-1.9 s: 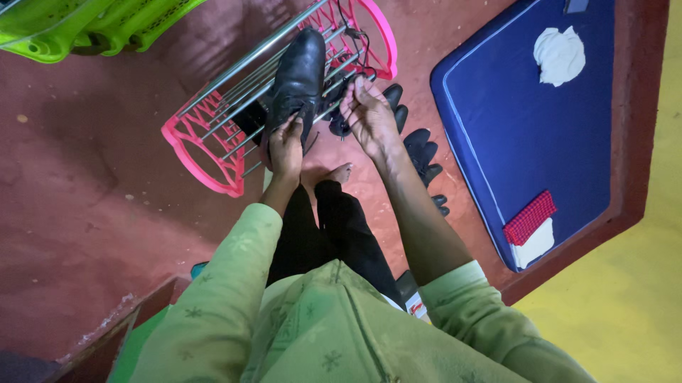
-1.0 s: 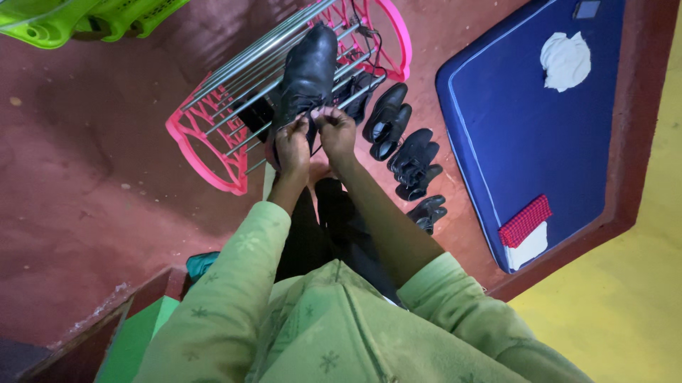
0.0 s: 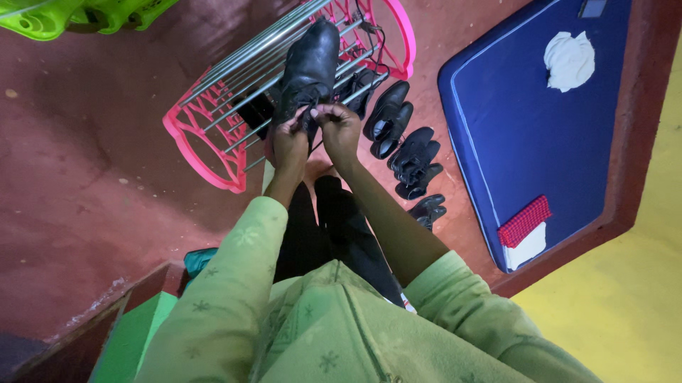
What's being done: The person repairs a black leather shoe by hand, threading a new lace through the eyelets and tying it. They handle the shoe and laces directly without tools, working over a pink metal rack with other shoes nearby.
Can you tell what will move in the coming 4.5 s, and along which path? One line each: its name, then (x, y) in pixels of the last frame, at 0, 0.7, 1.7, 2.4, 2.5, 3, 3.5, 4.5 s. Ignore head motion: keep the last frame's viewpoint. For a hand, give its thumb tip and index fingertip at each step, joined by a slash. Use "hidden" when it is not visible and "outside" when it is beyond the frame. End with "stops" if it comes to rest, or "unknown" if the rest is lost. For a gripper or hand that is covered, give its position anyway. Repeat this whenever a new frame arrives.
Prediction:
black leather shoe: (307, 81) (300, 85) (303, 88) (299, 84) (297, 83) (292, 86) (286, 79) (286, 79)
black shoelace: (310, 110) (307, 113) (313, 115) (310, 113) (304, 116) (288, 112) (289, 103) (271, 121)
left hand: (304, 122)/(308, 114) (305, 117)/(306, 119) (301, 120)/(304, 123) (285, 136)/(286, 133) (286, 138)/(286, 134) (250, 138)/(253, 136) (264, 143)/(266, 145) (245, 123)/(247, 122)
right hand: (314, 112)/(317, 108) (310, 111)/(312, 118) (324, 109)/(324, 113) (334, 105)/(337, 97) (303, 117)/(322, 108) (300, 134)/(310, 126) (306, 126)/(304, 123) (304, 182)/(298, 179)

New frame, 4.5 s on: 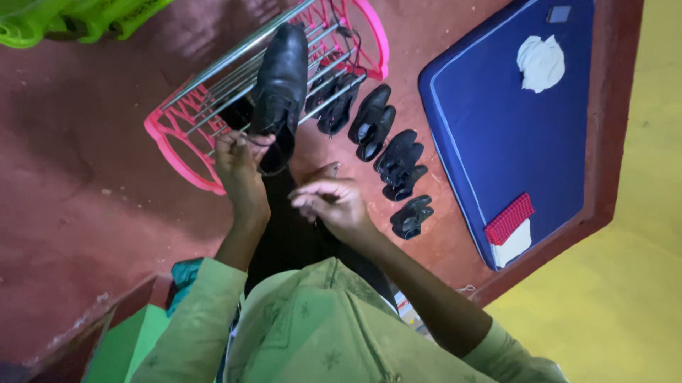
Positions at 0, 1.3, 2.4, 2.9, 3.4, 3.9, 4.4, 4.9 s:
black leather shoe: (280, 94) (291, 95) stops
black shoelace: (269, 136) (320, 133) (333, 159) (332, 159) (315, 156) (295, 135) (297, 137) (303, 136)
left hand: (242, 138)/(245, 136) (287, 135)/(290, 140) (320, 162)/(319, 156) (321, 169)/(318, 165) (317, 163)/(320, 140) (294, 151)/(292, 133) (293, 143)/(292, 137) (296, 134)/(299, 124)
right hand: (301, 198)/(296, 194) (389, 128)/(381, 137) (371, 144)/(359, 136) (359, 147)/(350, 140) (322, 155)/(320, 152) (300, 146)/(309, 132) stops

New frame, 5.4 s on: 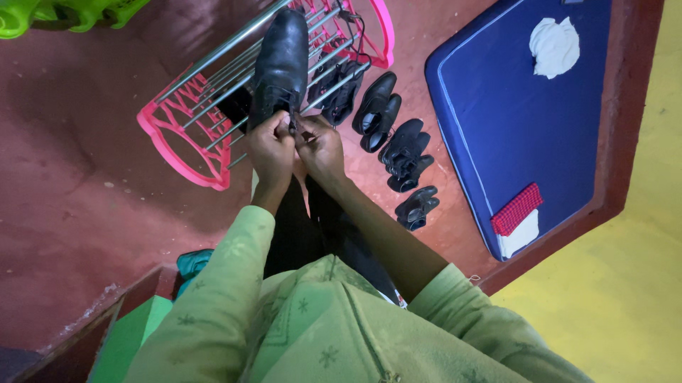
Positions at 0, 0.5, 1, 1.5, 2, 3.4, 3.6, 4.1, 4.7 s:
left hand: (286, 119)/(286, 117) (286, 124)/(286, 111) (290, 119)/(288, 115) (295, 118)/(290, 116) (292, 113)/(290, 109) (290, 118)/(290, 112) (290, 119)/(292, 116) (300, 129)/(291, 118) (281, 116)/(285, 105)

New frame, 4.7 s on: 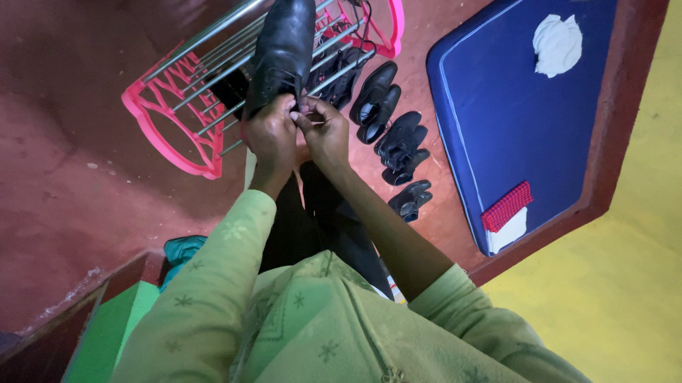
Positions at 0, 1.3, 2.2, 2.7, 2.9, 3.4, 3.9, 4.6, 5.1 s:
black shoelace: (298, 104) (297, 105) (295, 107) (295, 107) (295, 106) (299, 103) (315, 101) (317, 99) (339, 93)
left hand: (286, 107)/(291, 96) (285, 105)/(291, 96) (287, 105)/(289, 100) (284, 108)/(288, 96) (285, 105)/(287, 95) (288, 113)/(290, 101) (287, 132)/(285, 120) (280, 115)/(275, 106) (271, 104)/(276, 102)
right hand: (293, 115)/(299, 99) (304, 98)/(300, 96) (303, 101)/(299, 100) (300, 98)/(294, 102) (310, 97)/(303, 99) (329, 90)/(324, 97) (377, 86)/(368, 94) (363, 90)/(355, 88) (403, 76)/(389, 69)

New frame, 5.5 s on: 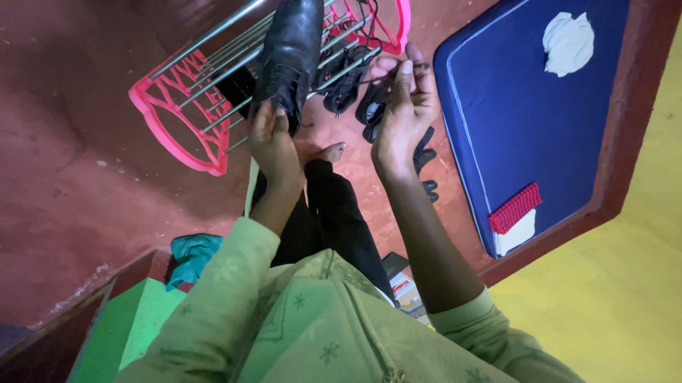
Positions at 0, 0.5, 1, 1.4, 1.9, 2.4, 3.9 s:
black shoelace: (343, 86) (335, 84) (330, 82) (329, 84) (324, 82) (299, 100) (295, 104)
left hand: (279, 113)/(272, 102) (282, 102)/(290, 93) (281, 99)/(296, 93) (286, 100)/(293, 99) (286, 101)/(295, 97) stops
right hand: (408, 65)/(407, 44) (403, 52)/(390, 37) (390, 46)/(381, 40) (390, 59)/(381, 52) (383, 51)/(370, 42) (296, 81)/(294, 78) (292, 82)/(288, 80)

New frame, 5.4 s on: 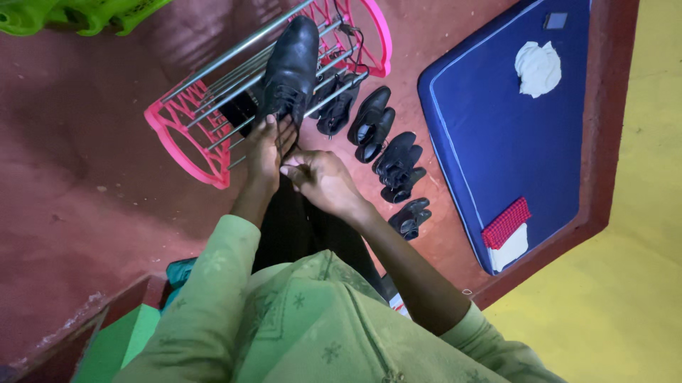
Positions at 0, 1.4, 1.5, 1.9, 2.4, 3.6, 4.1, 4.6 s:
black leather shoe: (288, 82) (309, 65) stops
black shoelace: (286, 126) (293, 93) (296, 93) (302, 95) (301, 93) (303, 87) (304, 89) (307, 91)
left hand: (267, 117)/(277, 112) (279, 118)/(276, 106) (279, 114)/(277, 103) (300, 115)/(294, 110) (296, 119)/(295, 117) (280, 124)/(276, 117) (294, 124)/(292, 122) (306, 104)/(318, 93)
right hand: (287, 172)/(288, 175) (322, 133)/(319, 143) (324, 141)/(314, 143) (326, 125)/(325, 116) (319, 119)/(313, 101) (329, 75)/(325, 67) (331, 70)/(320, 67) (308, 107)/(305, 115)

